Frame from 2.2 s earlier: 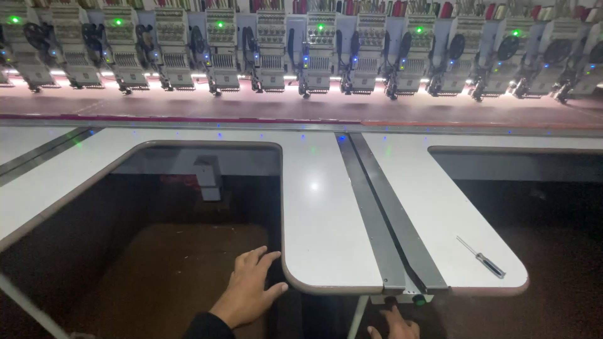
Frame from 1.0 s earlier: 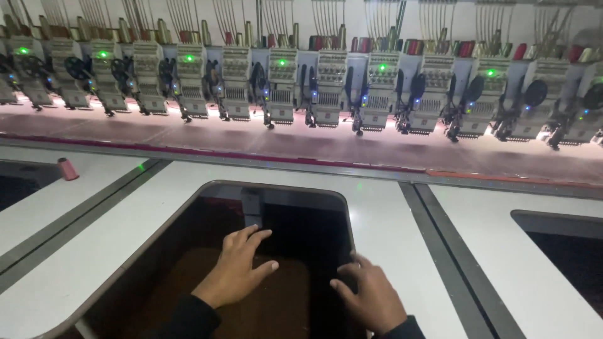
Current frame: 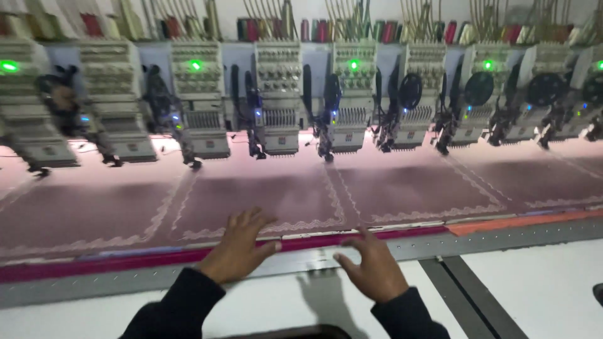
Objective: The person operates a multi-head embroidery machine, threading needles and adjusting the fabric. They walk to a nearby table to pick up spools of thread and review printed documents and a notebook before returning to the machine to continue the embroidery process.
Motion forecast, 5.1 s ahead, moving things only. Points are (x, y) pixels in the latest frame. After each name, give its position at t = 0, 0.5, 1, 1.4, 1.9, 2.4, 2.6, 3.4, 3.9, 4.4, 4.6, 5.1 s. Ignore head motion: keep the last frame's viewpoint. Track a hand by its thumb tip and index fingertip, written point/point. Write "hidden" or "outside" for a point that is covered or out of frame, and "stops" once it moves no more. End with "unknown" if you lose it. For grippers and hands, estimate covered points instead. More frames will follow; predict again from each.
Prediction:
left hand: (280, 244)/(278, 219) (303, 166)/(306, 157) (331, 126)/(334, 114) (333, 121)/(335, 115) (334, 117)/(333, 116) (335, 118)/(338, 115) (335, 118)/(335, 120) (336, 118)/(337, 115) (335, 118)/(338, 114) (335, 119)/(338, 114) (335, 120)/(337, 115) (334, 119)/(336, 119)
right hand: (336, 259)/(342, 246) (330, 178)/(334, 176) (332, 138)/(333, 131) (339, 157)/(336, 158) (339, 163)/(335, 162) (339, 163)/(337, 163) (337, 161)/(334, 160) (340, 160)/(337, 157) (343, 164)/(337, 152) (343, 164)/(337, 154) (339, 164)/(337, 155) (334, 161)/(339, 160)

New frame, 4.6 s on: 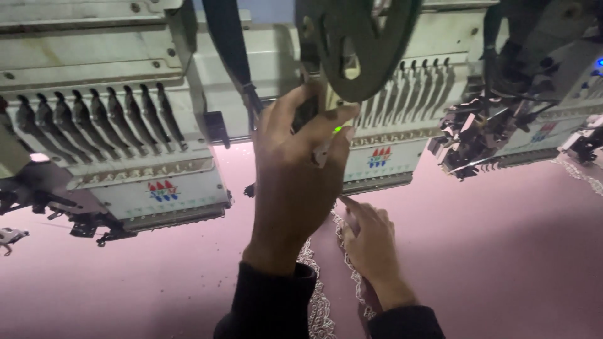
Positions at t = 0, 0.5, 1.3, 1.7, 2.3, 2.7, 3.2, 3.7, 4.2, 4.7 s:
left hand: (341, 131)/(349, 107) (339, 132)/(344, 130) (333, 219)/(327, 219) (324, 219)/(324, 213) (301, 221)/(304, 230) (258, 254)/(262, 259) (219, 294)/(224, 296) (136, 290)/(138, 288) (56, 200)/(46, 163) (61, 178)/(68, 189)
right hand: (348, 224)/(340, 196) (333, 213)/(345, 208) (340, 219)/(347, 217) (343, 218)/(345, 215) (346, 218)/(340, 210) (294, 260)/(285, 239) (288, 290)/(277, 272) (208, 273)/(205, 249) (184, 254)/(185, 237) (189, 260)/(192, 264)

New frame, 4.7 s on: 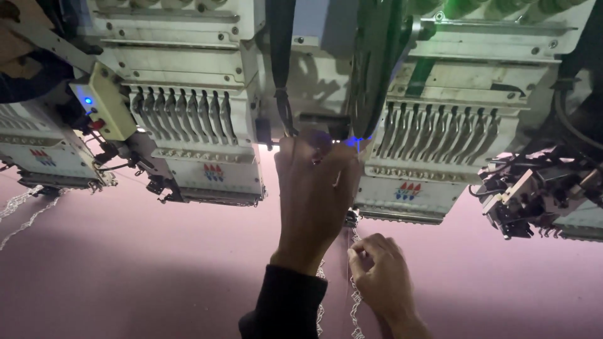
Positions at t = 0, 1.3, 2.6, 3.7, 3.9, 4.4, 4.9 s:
left hand: (346, 158)/(355, 169) (347, 153)/(348, 161) (323, 153)/(331, 142) (343, 228)/(319, 202) (341, 225)/(317, 199) (342, 223)/(316, 198) (326, 217)/(316, 198)
right hand: (354, 253)/(353, 258) (344, 254)/(351, 241) (364, 252)/(363, 220) (359, 246)/(360, 232) (358, 246)/(360, 232) stops

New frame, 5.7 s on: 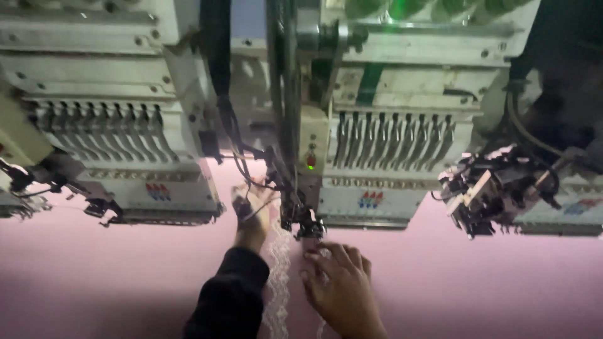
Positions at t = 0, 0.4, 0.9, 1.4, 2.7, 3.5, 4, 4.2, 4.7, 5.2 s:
left hand: (264, 187)/(263, 182) (244, 184)/(239, 178) (261, 183)/(261, 175) (242, 166)/(248, 165) (318, 230)/(288, 215) (318, 231)/(286, 214) (311, 235)/(270, 208) (310, 259)/(284, 233) (305, 337)/(299, 329) (304, 304)/(292, 301)
right hand: (305, 275)/(306, 259) (288, 272)/(291, 255) (283, 268)/(287, 253) (285, 270)/(289, 253) (333, 256)/(332, 255) (327, 257)/(329, 240) (321, 253)/(336, 237) (320, 279)/(329, 245) outside outside

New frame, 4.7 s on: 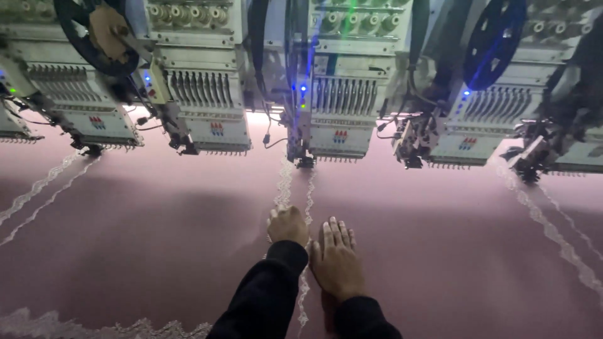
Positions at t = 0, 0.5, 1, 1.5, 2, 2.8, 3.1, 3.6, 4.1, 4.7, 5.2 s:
left hand: (297, 221)/(294, 220) (298, 215)/(291, 213) (273, 232)/(285, 231) (276, 299)/(283, 302) outside unknown
right hand: (312, 244)/(324, 225) (310, 242)/(324, 223) (309, 245)/(323, 225) (285, 337)/(270, 308) outside unknown

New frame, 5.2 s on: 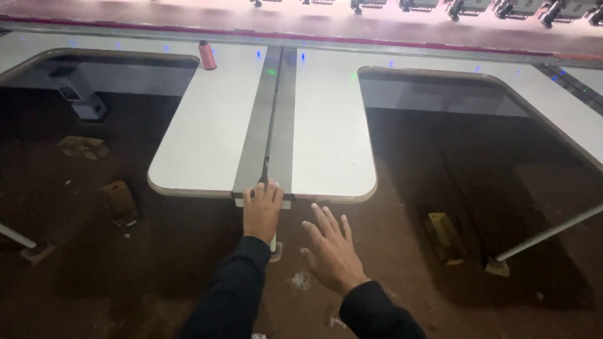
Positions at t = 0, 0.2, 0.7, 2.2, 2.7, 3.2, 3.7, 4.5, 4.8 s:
left hand: (275, 201)/(279, 188) (272, 203)/(279, 188) (278, 212)/(279, 190) (405, 123)/(385, 105) (569, 79)/(543, 61) outside outside outside outside
right hand: (308, 251)/(306, 225) (307, 249)/(306, 224) (318, 240)/(319, 215) (521, 155)/(525, 131) outside outside outside outside outside

